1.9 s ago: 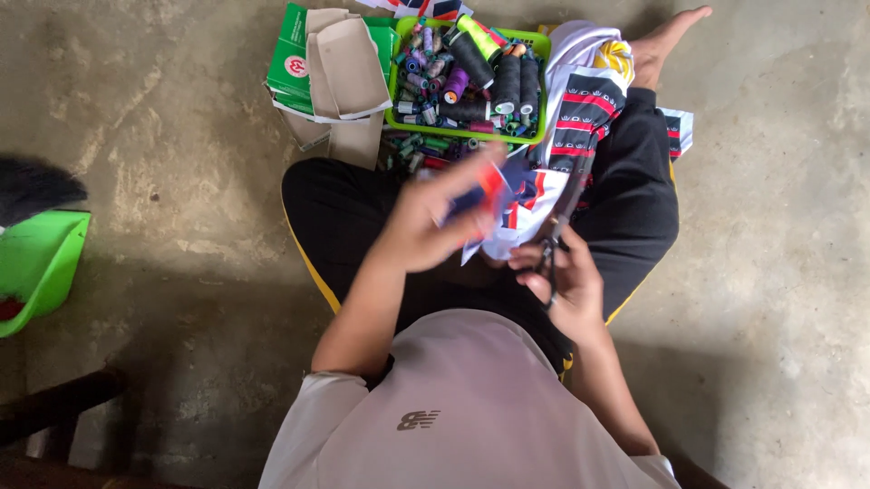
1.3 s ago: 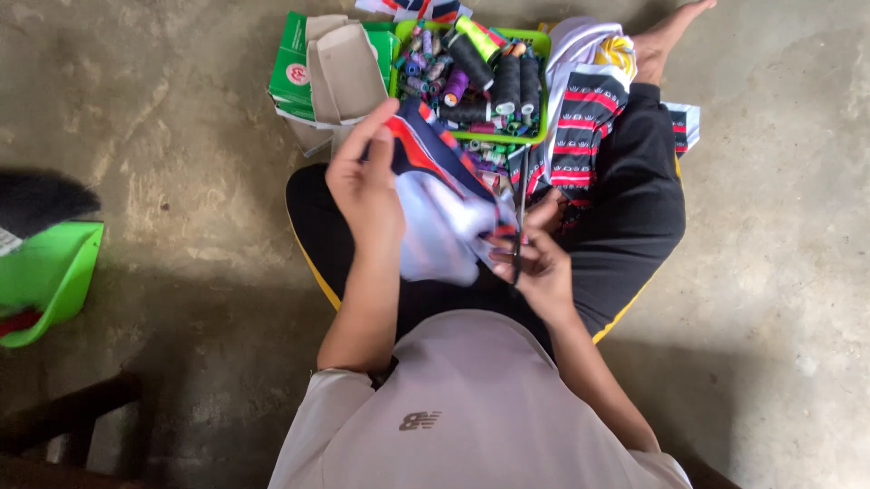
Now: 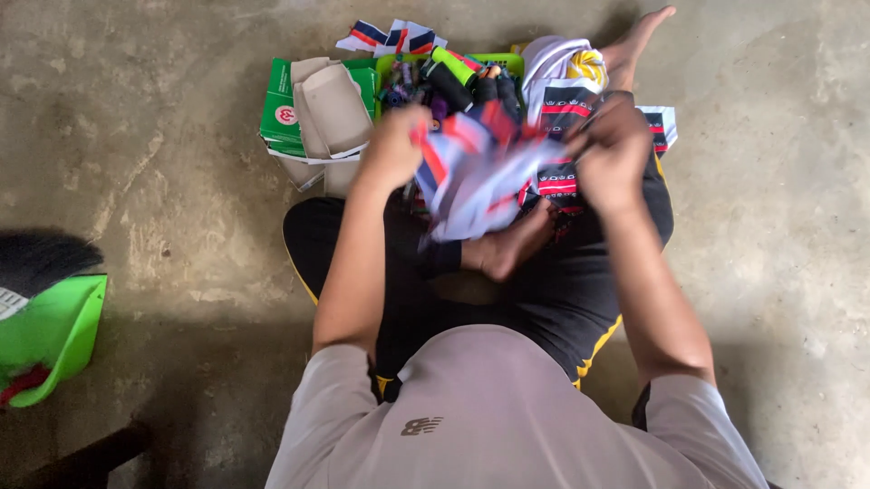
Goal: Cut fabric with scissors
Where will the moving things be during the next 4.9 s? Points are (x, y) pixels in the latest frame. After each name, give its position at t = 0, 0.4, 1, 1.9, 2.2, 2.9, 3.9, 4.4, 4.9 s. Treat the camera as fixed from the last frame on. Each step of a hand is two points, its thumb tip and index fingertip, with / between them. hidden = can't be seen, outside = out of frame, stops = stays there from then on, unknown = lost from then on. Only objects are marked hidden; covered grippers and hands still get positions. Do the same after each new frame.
black-handled scissors: (587, 128) (680, 109) (588, 245) (519, 260) (513, 264) (508, 260) stops
navy and red striped fabric: (478, 174) (496, 134) (490, 184) (490, 187) (489, 192) stops
left hand: (407, 148)/(428, 134) (432, 205)/(451, 166) (464, 235)/(462, 214) (481, 189)/(480, 130) (476, 193)/(476, 133) (493, 216)/(487, 134) (498, 236)/(494, 156) stops
right hand: (572, 133)/(578, 149) (634, 130)/(656, 117) (574, 233)/(597, 219) (544, 310)/(523, 260) (538, 315)/(516, 264) (525, 316)/(509, 253) (514, 317)/(509, 253) stops

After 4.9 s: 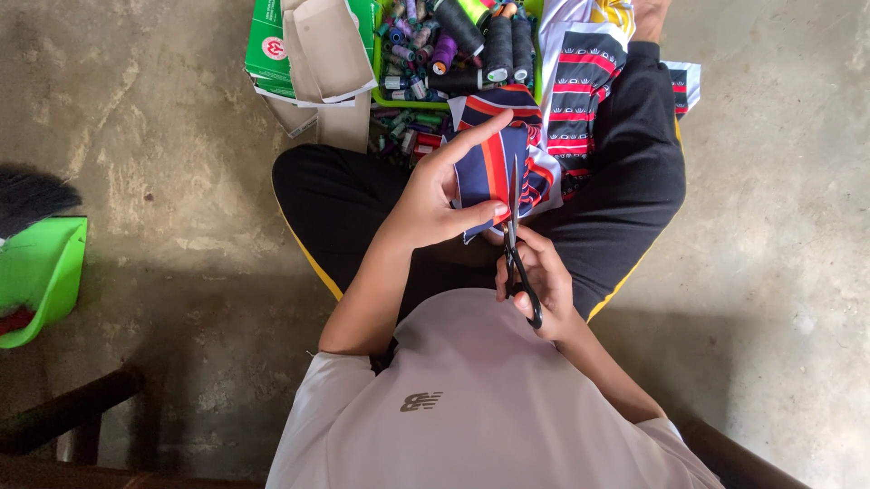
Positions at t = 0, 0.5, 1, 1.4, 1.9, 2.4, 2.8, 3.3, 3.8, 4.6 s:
navy and red striped fabric: (502, 160) (500, 161) (498, 160) (497, 162) (496, 162) (495, 163) (496, 162) (496, 164) (496, 165) (493, 182)

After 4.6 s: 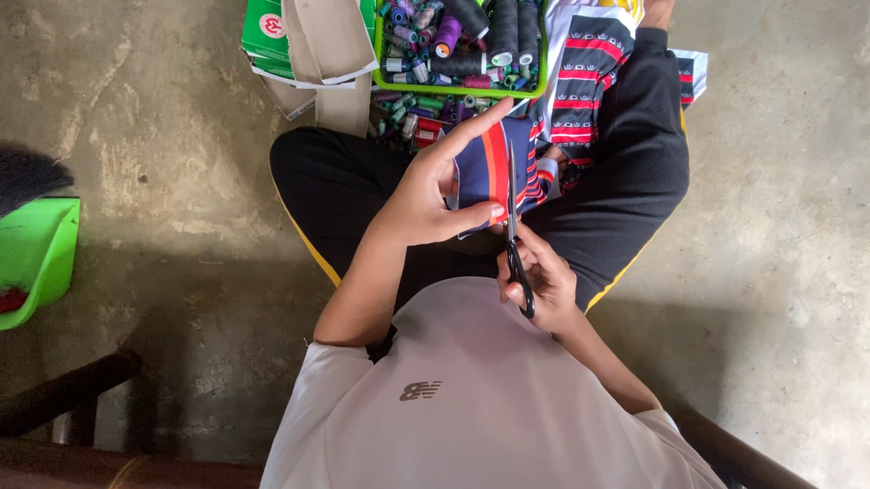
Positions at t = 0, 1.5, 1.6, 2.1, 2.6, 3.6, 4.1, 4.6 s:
black-handled scissors: (513, 228) (509, 231) (507, 234) (579, 184) (559, 189) (570, 173) (577, 163) (624, 152)
navy and red striped fabric: (500, 170) (497, 172) (493, 170) (499, 190) (471, 194) (486, 205) (468, 167) (507, 132)
left hand: (503, 206)/(507, 107) (497, 206)/(501, 108) (495, 197)/(494, 100) (551, 242)/(565, 212) (412, 173)/(410, 157) (514, 235)/(531, 228) (421, 111)/(449, 89) (444, 186)/(466, 146)
right hand: (509, 287)/(515, 223) (498, 286)/(513, 224) (495, 279)/(524, 223) (533, 225)/(572, 205) (530, 208)/(554, 190) (488, 224)/(495, 208) (570, 137)/(560, 149) (617, 178)/(617, 171)

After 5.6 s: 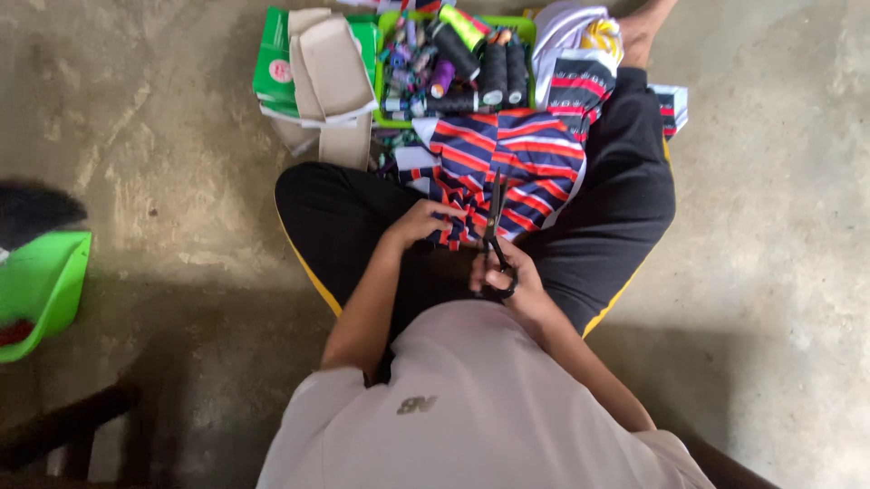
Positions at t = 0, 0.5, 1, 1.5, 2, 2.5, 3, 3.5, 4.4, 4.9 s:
black-handled scissors: (491, 235) (509, 229) (529, 238) (510, 253) (508, 252) (511, 253) (511, 254) (510, 257) (507, 262) (507, 264)
navy and red striped fabric: (496, 174) (493, 176) (489, 164) (468, 156) (477, 153) (485, 176) (482, 177) (478, 178) (477, 182) (473, 185)
left hand: (453, 228)/(466, 211) (442, 226)/(458, 217) (458, 158)/(462, 115) (486, 166)/(480, 83) (486, 181)/(484, 86) (496, 214)/(495, 107) (491, 218)/(490, 112) (488, 222)/(483, 114) (491, 227)/(482, 120) (488, 230)/(480, 121)
right hand: (491, 275)/(476, 238) (482, 273)/(499, 225) (501, 303)/(511, 234) (514, 312)/(505, 253) (517, 307)/(498, 252) (512, 315)/(499, 246) (506, 319)/(502, 247) (498, 316)/(501, 251) (491, 317)/(496, 254) (488, 317)/(494, 255)

